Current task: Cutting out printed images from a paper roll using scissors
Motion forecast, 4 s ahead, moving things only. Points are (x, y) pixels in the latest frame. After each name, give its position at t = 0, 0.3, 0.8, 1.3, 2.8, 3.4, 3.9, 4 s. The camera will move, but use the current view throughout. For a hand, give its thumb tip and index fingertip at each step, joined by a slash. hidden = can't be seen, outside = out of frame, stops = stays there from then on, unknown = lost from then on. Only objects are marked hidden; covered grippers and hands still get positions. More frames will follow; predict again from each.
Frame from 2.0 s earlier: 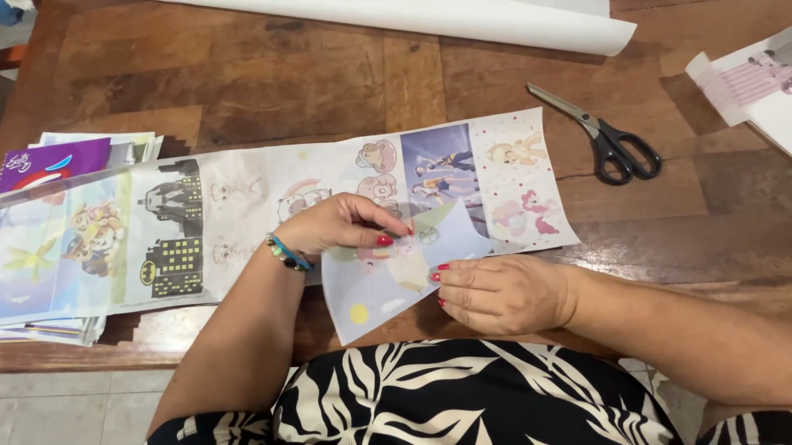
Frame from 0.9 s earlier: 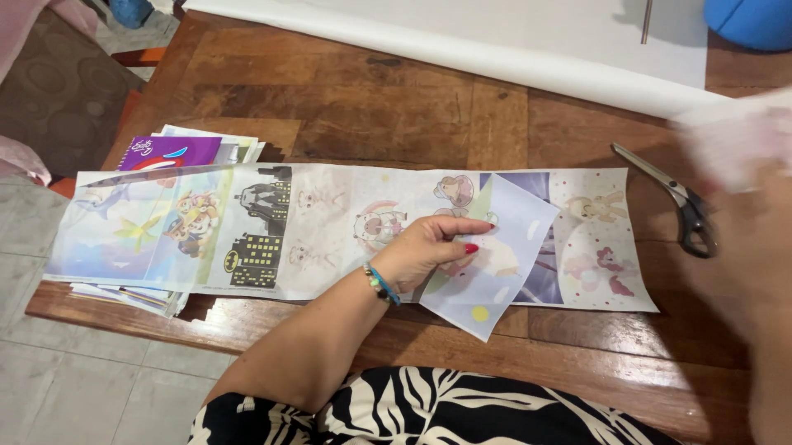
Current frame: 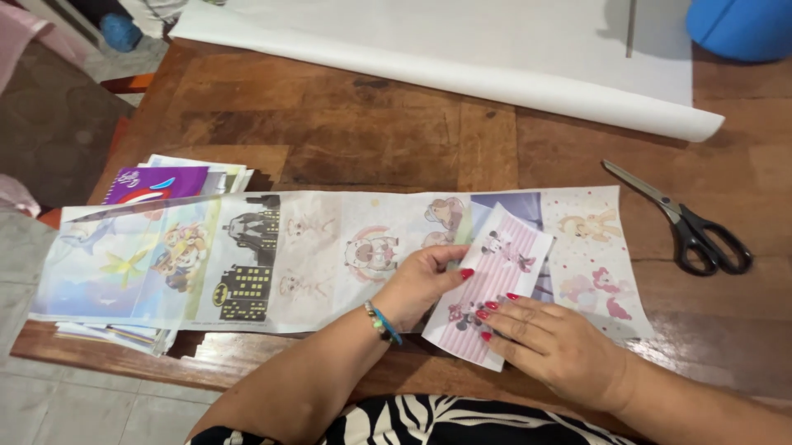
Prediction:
pale blue picture cutout: (470, 241) (470, 230) hidden hidden (460, 225) hidden hidden hidden
pink striped Minnie Mouse cutout: (490, 286) (481, 287) (481, 277) (488, 277) (478, 258) (503, 293) (509, 301) (508, 299)
left hand: (473, 274)/(482, 251) (474, 275)/(481, 248) (468, 263)/(470, 237) (471, 270)/(479, 240) (460, 250)/(445, 195) (472, 274)/(460, 213) (477, 290)/(477, 248) (478, 291)/(477, 250)
right hand: (509, 352)/(491, 343) (509, 358)/(484, 344) (529, 304)/(517, 266) (576, 116)/(589, 66) (536, 257)/(521, 221) (527, 241)/(538, 216) (529, 250)/(537, 235) (525, 255)/(535, 236)

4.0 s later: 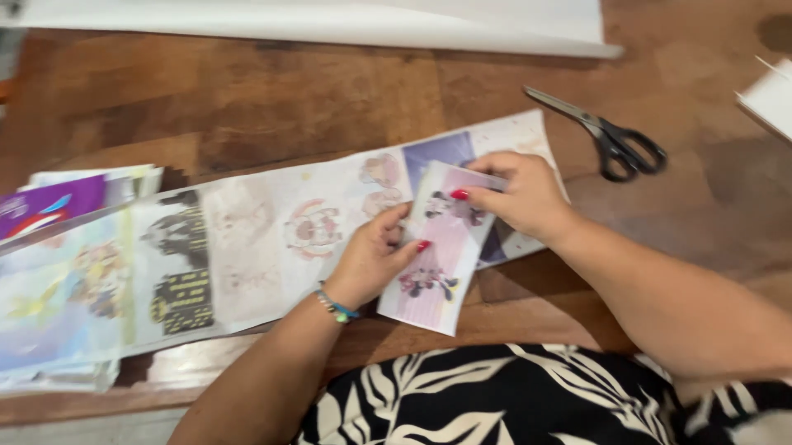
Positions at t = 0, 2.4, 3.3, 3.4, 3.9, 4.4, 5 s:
black-handled scissors: (599, 131) (700, 245) (571, 329) (569, 326) (568, 323) stops
pink striped Minnie Mouse cutout: (439, 247) (658, 171) stops
left hand: (420, 245)/(412, 205) (466, 282)/(474, 259) (465, 294)/(481, 264) stops
right hand: (455, 200)/(461, 179) (715, 299)/(707, 258) (566, 360)/(562, 342) (563, 358)/(561, 343) (558, 353)/(559, 344) stops

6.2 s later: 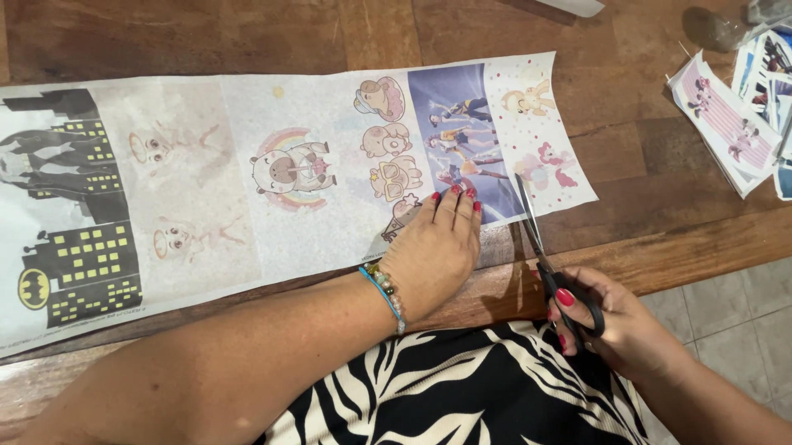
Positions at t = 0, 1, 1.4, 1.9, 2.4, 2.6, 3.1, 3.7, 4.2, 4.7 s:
black-handled scissors: (544, 267) (545, 266) (544, 265) (544, 265) (544, 264) (546, 265) (537, 237) (536, 236) (537, 236) (533, 215)
right hand: (557, 300)/(550, 290) (557, 298)/(550, 287) (558, 296)/(550, 290) (557, 294)/(549, 290) (559, 297)/(549, 288) (562, 294)/(545, 278) (553, 264)/(536, 260) (552, 263)/(535, 256) (551, 264)/(538, 258) (551, 235)/(532, 238)

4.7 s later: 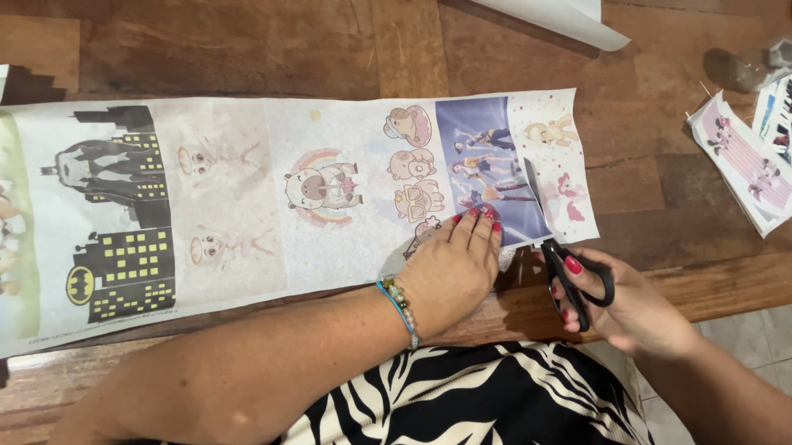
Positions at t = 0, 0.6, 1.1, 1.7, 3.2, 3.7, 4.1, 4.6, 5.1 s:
black-handled scissors: (551, 244) (552, 234) (552, 226) (550, 227) (545, 226) (542, 199) stops
right hand: (568, 265)/(549, 265) (569, 254)/(548, 255) (565, 242)/(555, 250) (558, 247)/(550, 250) (555, 248)/(549, 245) (553, 217)/(537, 219) (549, 217)/(536, 214) stops

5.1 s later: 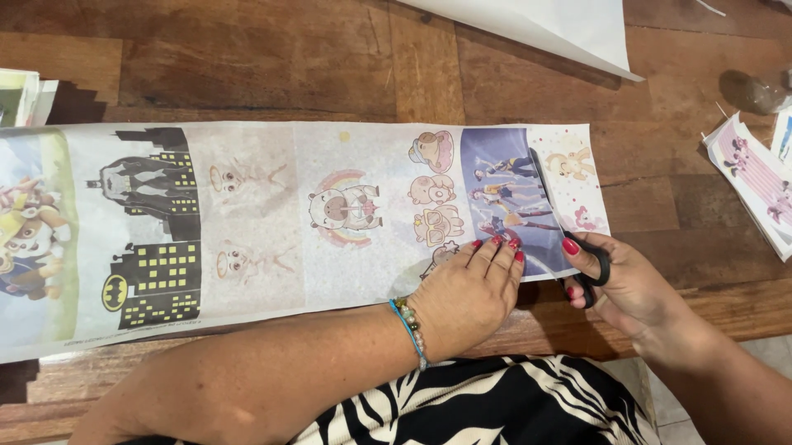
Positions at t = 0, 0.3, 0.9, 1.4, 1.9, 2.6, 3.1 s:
black-handled scissors: (561, 229) (559, 215) (557, 212) (558, 207) (556, 205) (662, 188) (652, 178)
right hand: (566, 249)/(560, 241) (568, 230)/(557, 234) (563, 226)/(555, 228) (564, 219)/(550, 222) (560, 218)/(548, 218) (682, 215)/(669, 177) (608, 156)/(613, 122)

